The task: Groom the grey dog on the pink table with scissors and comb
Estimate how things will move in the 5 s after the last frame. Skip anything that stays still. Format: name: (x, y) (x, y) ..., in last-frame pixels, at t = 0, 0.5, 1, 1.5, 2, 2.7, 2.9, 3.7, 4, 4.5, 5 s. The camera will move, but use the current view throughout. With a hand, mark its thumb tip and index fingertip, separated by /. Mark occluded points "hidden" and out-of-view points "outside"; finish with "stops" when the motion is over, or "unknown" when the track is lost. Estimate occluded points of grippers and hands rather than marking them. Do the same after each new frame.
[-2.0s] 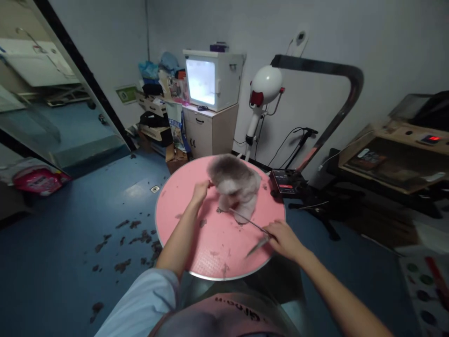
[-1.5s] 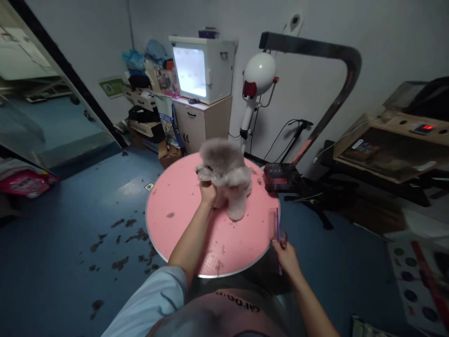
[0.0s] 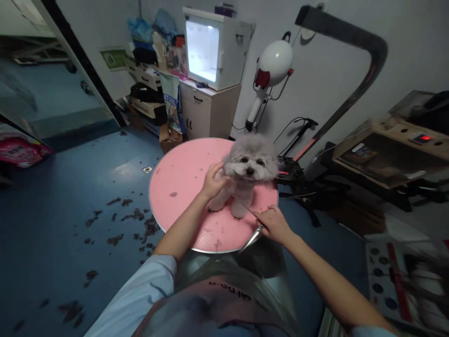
purple grooming comb: (247, 208) (232, 219) (232, 223) (233, 225) (233, 225) (233, 225) (233, 225) (233, 225) (233, 225) (233, 225) (239, 226)
curved steel scissors: (253, 237) (247, 237) (253, 229) (282, 200) (280, 200) (283, 201) (282, 203) (269, 227) (261, 236) (271, 233) (244, 227)
left hand: (225, 174)/(225, 167) (213, 167)/(215, 165) (242, 157)/(239, 159) (246, 157)/(245, 160) (249, 158)/(248, 160) (251, 159)/(250, 161) (251, 159)/(250, 162) (244, 161)/(243, 163) (231, 184)/(232, 187) (257, 191)/(253, 192) (250, 179)/(253, 181)
right hand: (259, 223)/(251, 218) (253, 221)/(252, 222) (250, 229)/(250, 229) (296, 219)/(277, 209) (292, 221)/(276, 209) (293, 221)/(275, 211) (292, 224)/(275, 212) (277, 244)/(271, 234) (261, 253)/(268, 251) (261, 238)/(265, 249) (246, 234)/(241, 221)

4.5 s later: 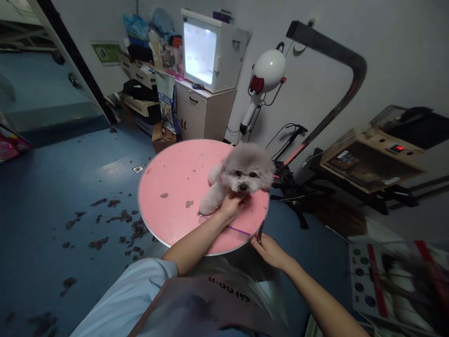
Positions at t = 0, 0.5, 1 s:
purple grooming comb: (236, 231) (229, 225) (273, 227)
curved steel scissors: (260, 233) (234, 228) (271, 269)
left hand: (248, 193)/(244, 193) (242, 180)/(244, 182) (240, 183)/(245, 183)
right hand: (251, 239)/(254, 249) (236, 235)/(232, 222) (274, 252)/(269, 242)

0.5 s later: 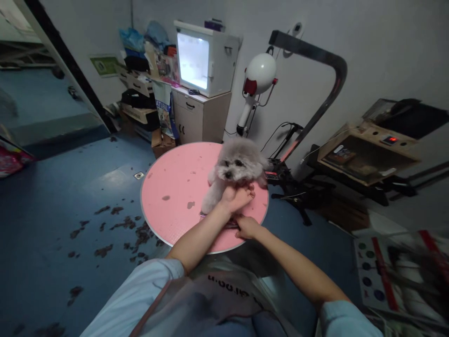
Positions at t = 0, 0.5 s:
purple grooming comb: (230, 224) (273, 221)
curved steel scissors: (236, 226) (272, 262)
right hand: (238, 233)/(233, 220) (274, 246)/(269, 237)

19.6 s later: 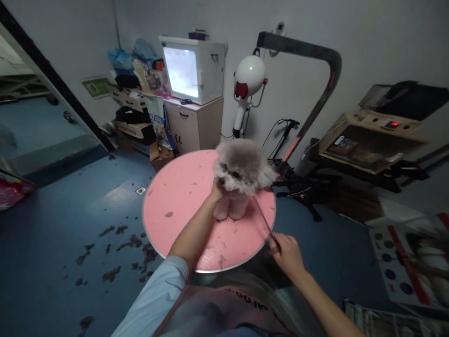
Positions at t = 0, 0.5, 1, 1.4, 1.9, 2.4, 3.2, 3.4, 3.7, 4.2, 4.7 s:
purple grooming comb: (265, 222) (256, 191) (274, 177) (292, 163) (270, 199) (227, 191) (227, 177) (231, 189) (236, 173) (223, 221) (236, 222)
curved steel scissors: (273, 246) (262, 210) (283, 206) (302, 202) (275, 251) (237, 218) (241, 194) (242, 207) (247, 188) (235, 223) (244, 151)
fluffy grey dog: (239, 177) (226, 174) (240, 175) (226, 167) (233, 172) (231, 170) (225, 166) (228, 167) (227, 167) (230, 170) (229, 179)
left hand: (227, 171)/(228, 170) (214, 175)/(214, 171) (234, 185)/(236, 187) (225, 171)/(228, 171) (236, 175)/(236, 179) (211, 186)/(214, 189) (209, 157)/(210, 156) (215, 153)/(216, 155) (218, 142)/(217, 144) (227, 144)/(220, 146) (234, 151)/(226, 154)
right hand: (269, 238)/(266, 237) (275, 198)/(273, 200) unknown

